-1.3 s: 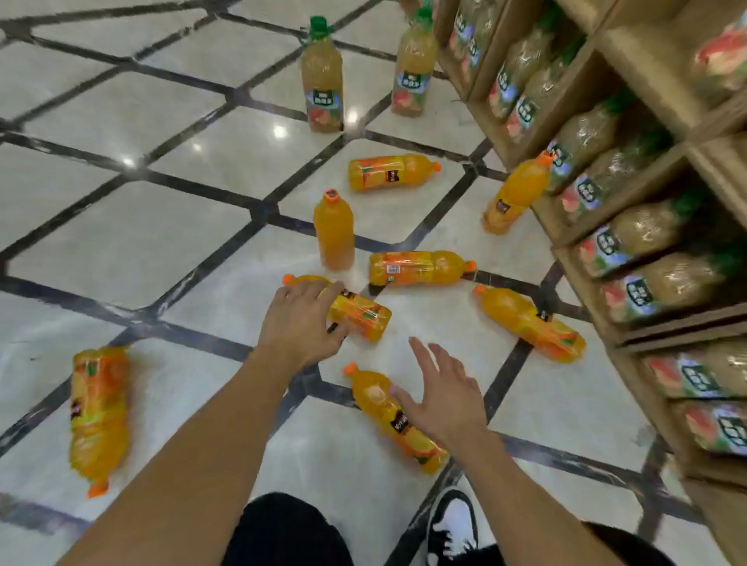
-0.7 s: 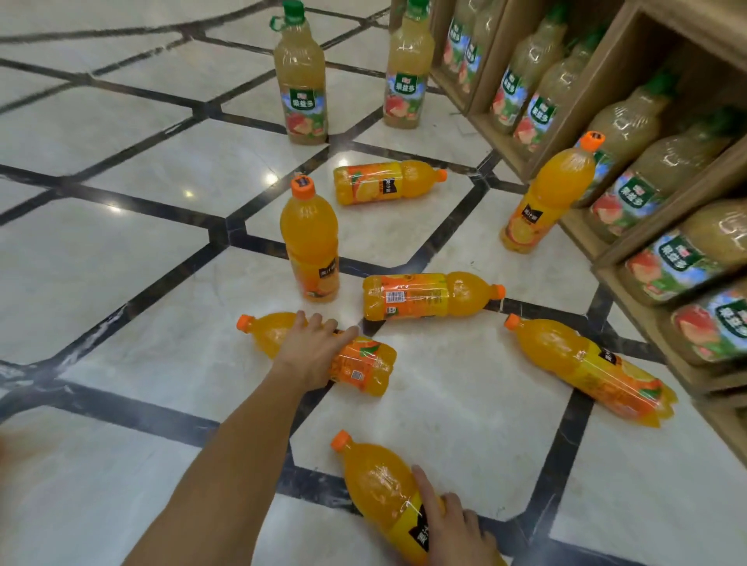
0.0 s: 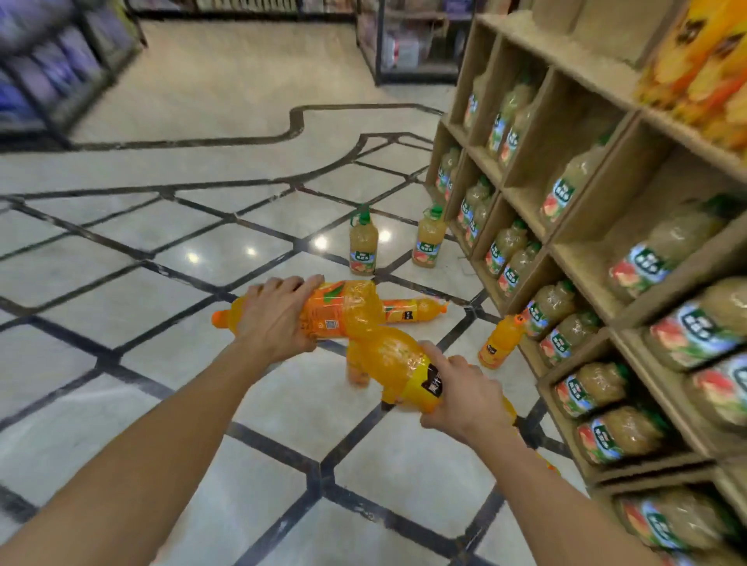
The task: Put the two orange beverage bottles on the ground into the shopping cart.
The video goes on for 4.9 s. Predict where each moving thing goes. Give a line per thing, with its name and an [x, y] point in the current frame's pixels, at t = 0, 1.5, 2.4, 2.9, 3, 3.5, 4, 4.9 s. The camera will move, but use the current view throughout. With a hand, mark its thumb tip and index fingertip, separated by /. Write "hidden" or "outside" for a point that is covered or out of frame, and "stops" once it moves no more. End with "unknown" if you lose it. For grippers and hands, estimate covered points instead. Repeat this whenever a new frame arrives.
orange juice bottle: [423, 376] hidden hidden outside hidden hidden hidden hidden

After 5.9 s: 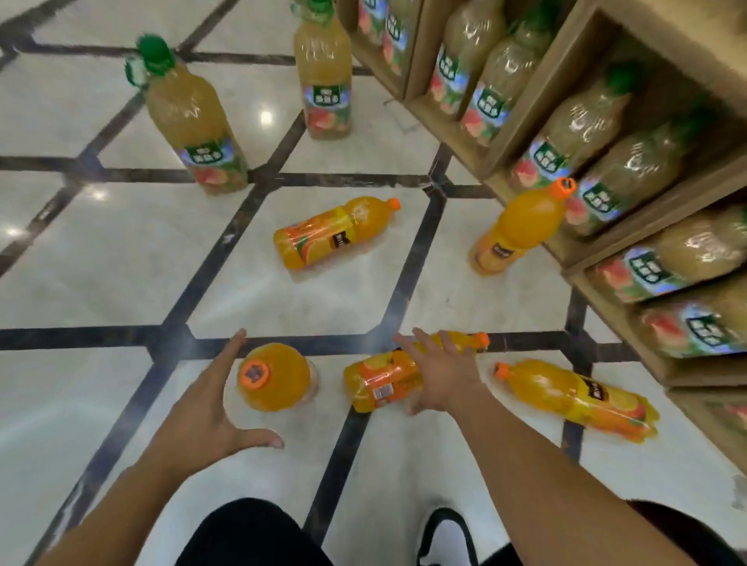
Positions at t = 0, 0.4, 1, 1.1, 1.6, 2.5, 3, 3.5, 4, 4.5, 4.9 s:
orange juice bottle: [277, 377] [278, 374] [131, 274] outside hidden hidden hidden hidden hidden hidden hidden
orange juice bottle: [409, 370] [409, 360] [415, 270] [416, 163] hidden hidden hidden hidden hidden hidden hidden
left hand: [286, 443]/[244, 328] [317, 400]/[266, 337] [235, 319]/[57, 194] unknown
right hand: [407, 411]/[399, 332] [408, 383]/[387, 331] [378, 321]/[392, 230] [381, 242]/[393, 104] unknown

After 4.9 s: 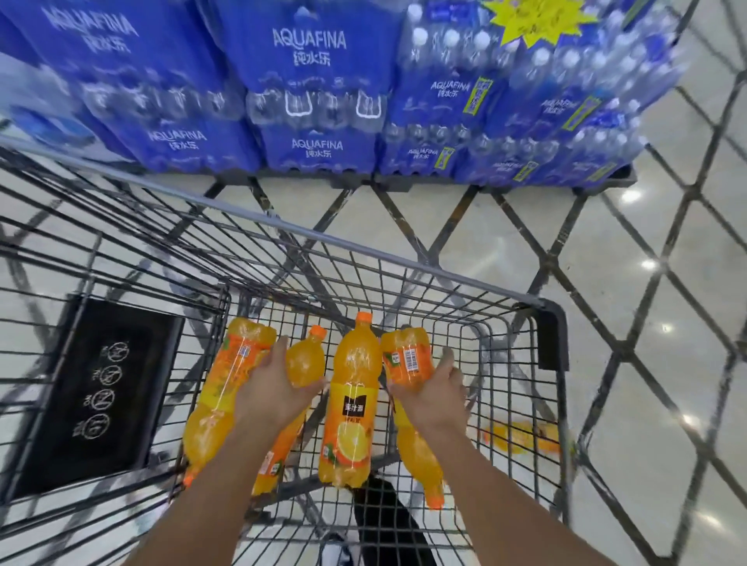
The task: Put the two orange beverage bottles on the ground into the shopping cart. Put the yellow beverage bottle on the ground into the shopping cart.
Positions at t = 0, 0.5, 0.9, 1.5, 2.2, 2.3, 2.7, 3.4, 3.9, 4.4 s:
orange juice bottle: [289, 408] [282, 450] stops
orange juice bottle: [416, 411] [433, 440] stops
right hand: [391, 379]/[450, 347] outside unknown

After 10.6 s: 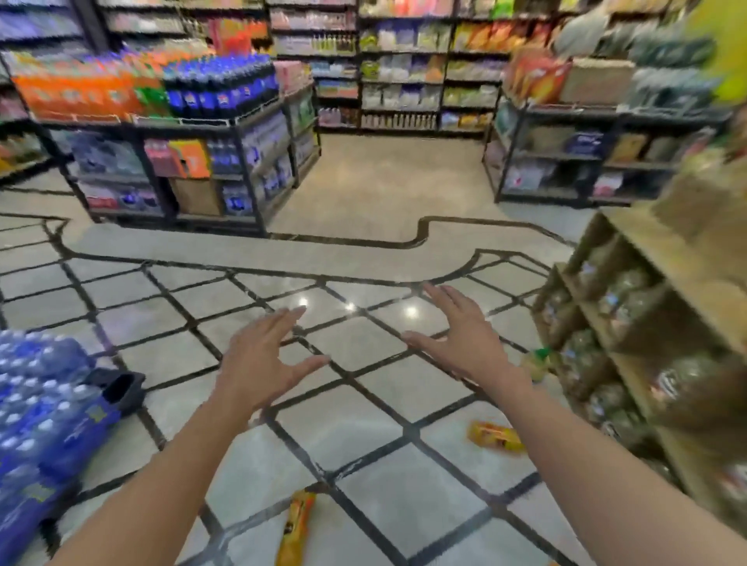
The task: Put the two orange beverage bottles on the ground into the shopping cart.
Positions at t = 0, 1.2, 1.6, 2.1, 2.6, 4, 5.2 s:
orange juice bottle: [497, 438] [497, 438] [504, 436] [516, 428] [551, 310] hidden outside
orange juice bottle: hidden [597, 477] [598, 496] [586, 468] [601, 330] outside outside
left hand: [329, 354]/[303, 303] [546, 408]/[545, 401] [517, 449]/[523, 434] [520, 442]/[533, 415] [558, 333]/[556, 285] unknown
right hand: [405, 330]/[425, 279] [591, 475]/[623, 474] [581, 491]/[628, 499] [570, 467]/[602, 459] [583, 336]/[618, 309] unknown

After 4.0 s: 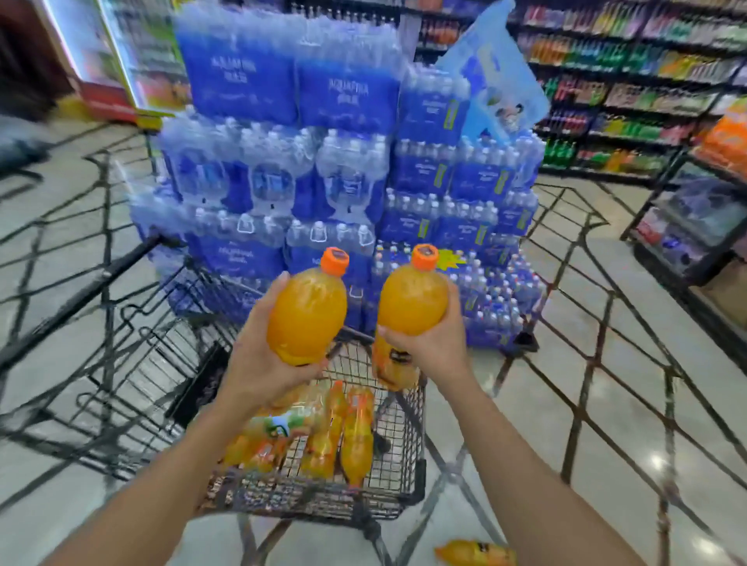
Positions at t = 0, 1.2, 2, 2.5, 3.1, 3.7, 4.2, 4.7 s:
orange juice bottle: [303, 327] [309, 357] [321, 371] [321, 371] hidden hidden hidden hidden
orange juice bottle: [409, 317] [377, 435] [384, 465] [384, 465] hidden hidden hidden hidden
left hand: [327, 363]/[286, 277] [316, 373]/[325, 329] [353, 370]/[360, 346] [404, 325]/[410, 303] outside outside outside outside
right hand: [377, 332]/[429, 273] [354, 415]/[390, 400] [382, 383]/[403, 379] [432, 334]/[457, 320] outside unknown

